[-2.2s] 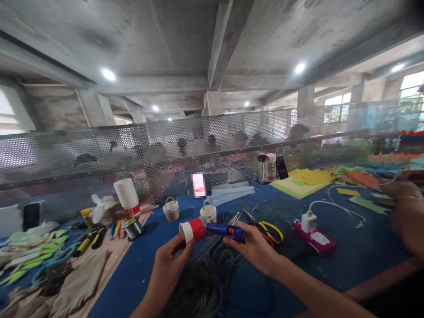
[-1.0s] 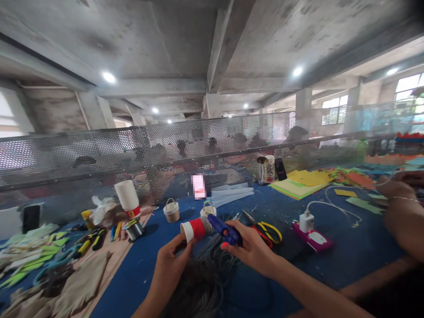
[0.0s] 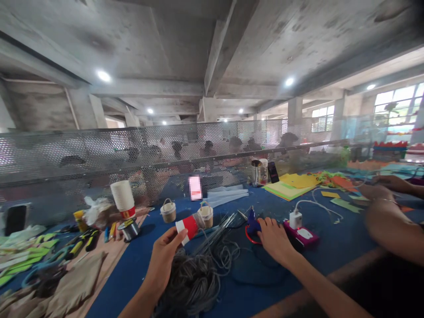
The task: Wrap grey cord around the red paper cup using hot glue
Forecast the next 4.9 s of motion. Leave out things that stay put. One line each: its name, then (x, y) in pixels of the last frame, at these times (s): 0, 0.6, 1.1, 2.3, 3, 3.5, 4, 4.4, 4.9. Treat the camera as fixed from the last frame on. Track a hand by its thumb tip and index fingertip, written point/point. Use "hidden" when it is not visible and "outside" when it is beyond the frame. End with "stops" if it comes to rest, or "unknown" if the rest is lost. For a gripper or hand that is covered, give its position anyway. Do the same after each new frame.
red and white paper cup: (189, 227) (191, 227) (191, 232) (199, 240) (200, 241) (201, 241) (202, 244) (204, 245) (201, 235)
left hand: (187, 229)/(189, 224) (189, 230)/(191, 223) (192, 232)/(193, 226) (200, 240)/(201, 236) (199, 241)/(201, 236) (199, 242)/(202, 238) (198, 247)/(201, 241) (199, 250)/(203, 245) (197, 243)/(199, 239)
right hand: (262, 229)/(259, 221) (231, 233)/(229, 223) (209, 220)/(208, 222) (210, 222)/(210, 223) (210, 223)/(210, 226) (210, 225)/(210, 227) (210, 227)/(210, 229) (210, 230)/(210, 232) (216, 213)/(209, 225)

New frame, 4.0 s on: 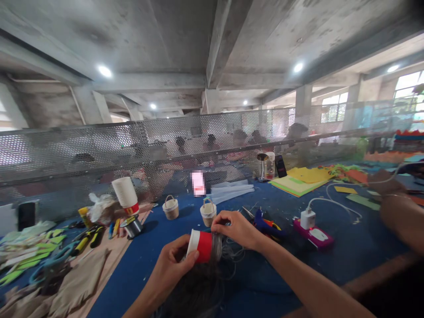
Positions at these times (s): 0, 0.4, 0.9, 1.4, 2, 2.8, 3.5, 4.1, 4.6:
red and white paper cup: (204, 246) (206, 248) (203, 236) (198, 237) (198, 244) (201, 251) stops
left hand: (199, 250)/(202, 243) (200, 253)/(205, 247) (198, 246)/(201, 241) (193, 236)/(200, 228) (197, 241)/(201, 242) (199, 249)/(202, 250) (197, 246)/(198, 250) (196, 246)/(200, 248) (196, 247)/(200, 246)
right hand: (212, 228)/(212, 230) (213, 231)/(212, 233) (219, 213)/(211, 226) (211, 250)/(206, 219) (216, 220)/(217, 222) (214, 222)/(216, 225) (215, 221)/(217, 224) (218, 217)/(220, 221) (216, 220)/(218, 224)

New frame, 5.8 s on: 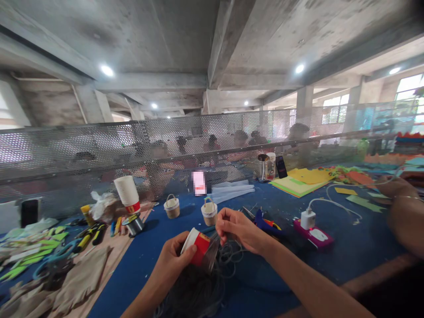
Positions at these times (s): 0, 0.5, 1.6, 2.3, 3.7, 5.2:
left hand: (198, 244)/(200, 249) (200, 245)/(202, 248) (203, 247)/(204, 253) (202, 247)/(205, 250) (209, 248)/(204, 246) (205, 246)/(205, 246)
right hand: (218, 224)/(219, 226) (213, 241)/(215, 239) (212, 242)/(214, 243) (215, 242)/(215, 243) (214, 245)/(214, 244) (211, 246)/(212, 240)

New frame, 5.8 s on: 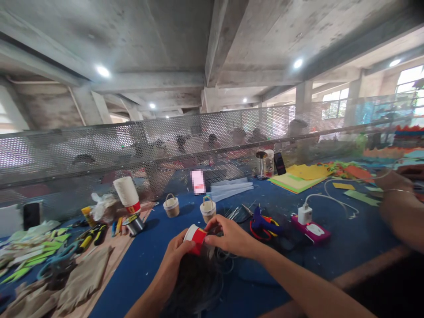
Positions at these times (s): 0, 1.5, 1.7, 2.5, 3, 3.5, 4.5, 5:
red and white paper cup: (197, 239) (193, 231) (194, 230) (197, 225) (190, 225) (184, 221) (183, 218) (183, 218)
blue hot glue gun: (262, 222) (261, 219) (260, 220) (262, 220) (268, 197) (218, 214) (216, 221) (216, 221)
grey cord bundle: (201, 278) (204, 269) stops
left hand: (199, 241)/(203, 236) (186, 224)/(194, 226) (187, 227)/(191, 224) (191, 223)/(193, 218) (185, 225)/(187, 225) (185, 225)/(186, 224) (188, 227)/(185, 220) (188, 225)/(186, 220)
right hand: (208, 240)/(207, 231) (260, 215)/(259, 211) (260, 221)/(261, 217) (269, 222)/(265, 215) (259, 203)/(258, 203) (211, 222)/(213, 228) (215, 229)/(217, 231) (215, 231)/(218, 233)

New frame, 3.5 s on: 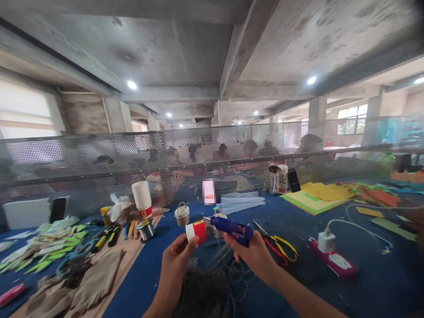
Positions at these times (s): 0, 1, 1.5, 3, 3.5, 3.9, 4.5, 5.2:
right hand: (225, 237)/(227, 243) (228, 245)/(230, 247) (228, 247)/(230, 249) (229, 245)/(231, 246) (230, 243)/(234, 247) (232, 242)/(236, 247) (232, 239)/(235, 246) (232, 238)/(233, 241)

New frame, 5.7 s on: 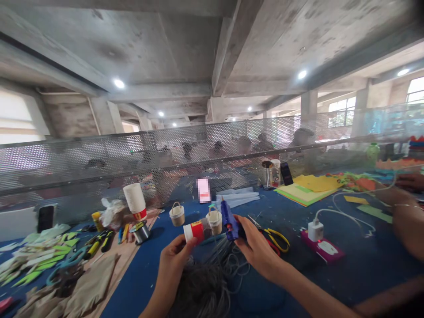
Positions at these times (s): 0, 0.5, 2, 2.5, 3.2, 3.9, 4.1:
red and white paper cup: (197, 231) (198, 234) (203, 245) (206, 248) (206, 250) stops
blue hot glue gun: (229, 221) (262, 233) (266, 233) stops
left hand: (196, 238)/(198, 235) (196, 239)/(197, 237) (202, 246)/(203, 250) (204, 250)/(203, 252) (203, 253)/(200, 259) (205, 255)/(205, 259) (205, 256)/(204, 258)
right hand: (239, 238)/(233, 219) (273, 242)/(267, 231) (216, 219)/(215, 223) (217, 220)/(217, 224) (216, 225)/(216, 228) (215, 233)/(215, 237) (215, 236)/(215, 239)

